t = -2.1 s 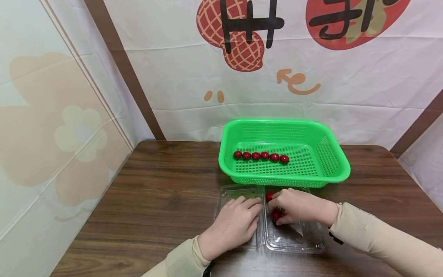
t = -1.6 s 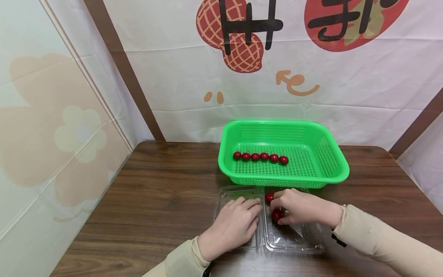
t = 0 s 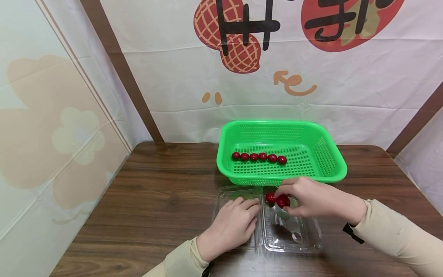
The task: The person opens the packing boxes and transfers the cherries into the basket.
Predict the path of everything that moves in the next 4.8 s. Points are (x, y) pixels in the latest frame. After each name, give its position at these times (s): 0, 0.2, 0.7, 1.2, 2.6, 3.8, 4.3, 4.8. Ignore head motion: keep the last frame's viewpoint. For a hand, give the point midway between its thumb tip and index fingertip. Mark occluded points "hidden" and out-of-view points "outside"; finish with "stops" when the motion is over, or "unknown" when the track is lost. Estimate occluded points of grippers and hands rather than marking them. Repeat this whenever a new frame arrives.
dark red cherry: (282, 202) (283, 198) (285, 185) (286, 175) (286, 152) (284, 147) (286, 148) (288, 150)
right hand: (271, 203) (271, 200) (273, 187) (275, 177) (275, 155) (273, 150) (275, 150) (278, 151)

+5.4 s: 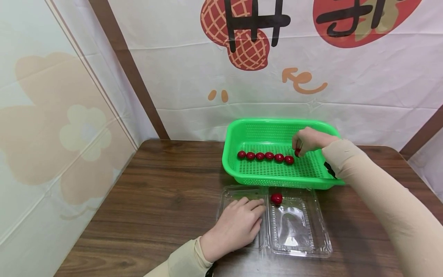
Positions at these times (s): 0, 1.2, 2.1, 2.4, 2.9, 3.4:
right hand: (287, 154) (286, 159) (283, 156) (282, 151) (285, 145) (286, 148)

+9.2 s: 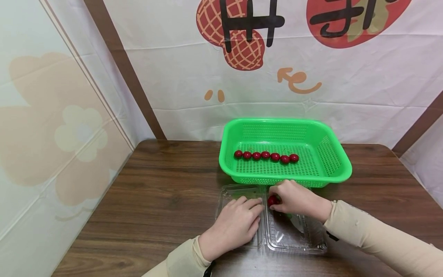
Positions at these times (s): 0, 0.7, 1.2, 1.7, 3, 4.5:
dark red cherry: (274, 200) (276, 201) (279, 202) (283, 202) (291, 196) (297, 172)
right hand: (262, 204) (264, 203) (268, 205) (271, 203) (279, 199) (286, 174)

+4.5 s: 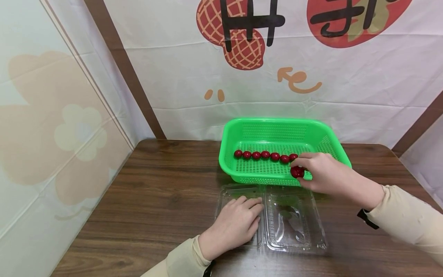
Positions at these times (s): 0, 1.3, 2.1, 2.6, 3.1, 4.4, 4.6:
dark red cherry: (297, 172) (295, 153) (290, 149) (290, 146) (290, 144) (298, 149) (299, 150)
right hand: (286, 174) (283, 156) (280, 151) (280, 148) (280, 146) (291, 147) (291, 149)

